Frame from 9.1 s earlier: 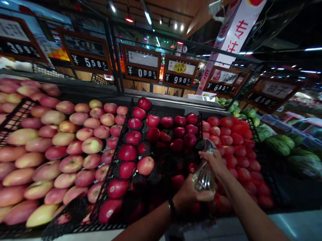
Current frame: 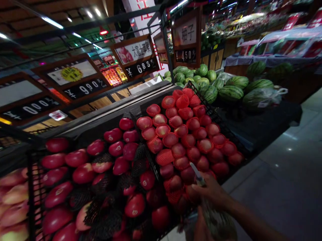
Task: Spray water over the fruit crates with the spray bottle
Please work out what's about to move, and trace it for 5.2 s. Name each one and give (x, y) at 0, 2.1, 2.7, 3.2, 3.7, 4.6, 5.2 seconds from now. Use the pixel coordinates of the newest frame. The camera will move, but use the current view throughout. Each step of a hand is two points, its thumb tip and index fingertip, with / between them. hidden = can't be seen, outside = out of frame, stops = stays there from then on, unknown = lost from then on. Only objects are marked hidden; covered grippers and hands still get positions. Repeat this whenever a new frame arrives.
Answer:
clear plastic spray bottle: (214, 213) (209, 182) (186, 119) (219, 122) (268, 168) (229, 142) (226, 151)
right hand: (194, 186)/(196, 185) (187, 161)/(193, 160) (174, 109)/(179, 109) (204, 108)/(209, 110) (240, 152)/(244, 155) (210, 129)/(216, 130) (206, 139)/(210, 139)

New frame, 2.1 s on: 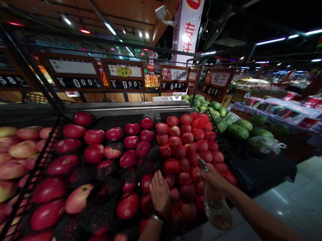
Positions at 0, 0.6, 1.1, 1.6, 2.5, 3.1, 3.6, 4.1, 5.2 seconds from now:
clear plastic spray bottle: (215, 199) (203, 137) (231, 150) (269, 206) (237, 169) (233, 177) (242, 214) (228, 208) (223, 204)
right hand: (197, 173)/(202, 175) (196, 125)/(200, 127) (221, 134)/(223, 137) (245, 183)/(247, 187) (223, 153)/(226, 155) (217, 160)/(219, 162) (223, 187)/(225, 190) (215, 185)/(214, 185) (230, 236)/(218, 207)

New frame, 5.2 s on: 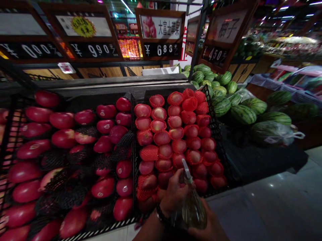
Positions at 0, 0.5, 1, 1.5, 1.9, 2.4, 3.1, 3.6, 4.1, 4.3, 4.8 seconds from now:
clear plastic spray bottle: (192, 202) (189, 170) (172, 154) (159, 185) (169, 217) (180, 224) (182, 184) (184, 146) (196, 168) (199, 198) (201, 219)
left hand: (197, 185)/(192, 175) (195, 152)/(189, 145) (175, 133)/(173, 132) (156, 162)/(156, 159) (162, 194)/(161, 189) (175, 197)/(173, 193) (180, 161)/(176, 161) (184, 119)/(181, 123) (198, 147)/(194, 146) (200, 175)/(196, 174) (203, 193)/(198, 191)
right hand: (191, 231)/(189, 200) (185, 191)/(187, 173) (168, 177)/(172, 160) (157, 214)/(159, 188) outside/(171, 221) outside/(181, 228) (182, 212)/(180, 183) (180, 168)/(183, 148) (193, 189)/(194, 169) (198, 220)/(197, 192) outside/(197, 216)

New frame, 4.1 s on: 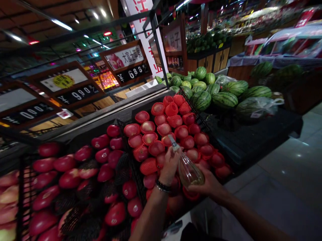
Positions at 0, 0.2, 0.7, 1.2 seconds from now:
clear plastic spray bottle: (187, 168) (200, 196) (210, 216) (201, 202)
left hand: (181, 149)/(181, 148) (194, 173)/(192, 173) (202, 190)/(201, 189) (193, 179)/(192, 178)
right hand: (188, 189)/(187, 169) (205, 219)/(200, 191) outside/(210, 215) (208, 231)/(199, 203)

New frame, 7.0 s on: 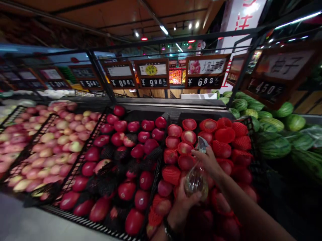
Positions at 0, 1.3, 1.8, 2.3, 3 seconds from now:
clear plastic spray bottle: (197, 176) (239, 219) (224, 223) (172, 222) (217, 239)
left hand: (202, 194)/(195, 177) outside/(231, 215) outside/(224, 218) outside/(179, 222) outside
right hand: (193, 151)/(196, 153) (237, 195)/(242, 189) (228, 190)/(232, 190) (167, 191)/(172, 194) (216, 207)/(218, 199)

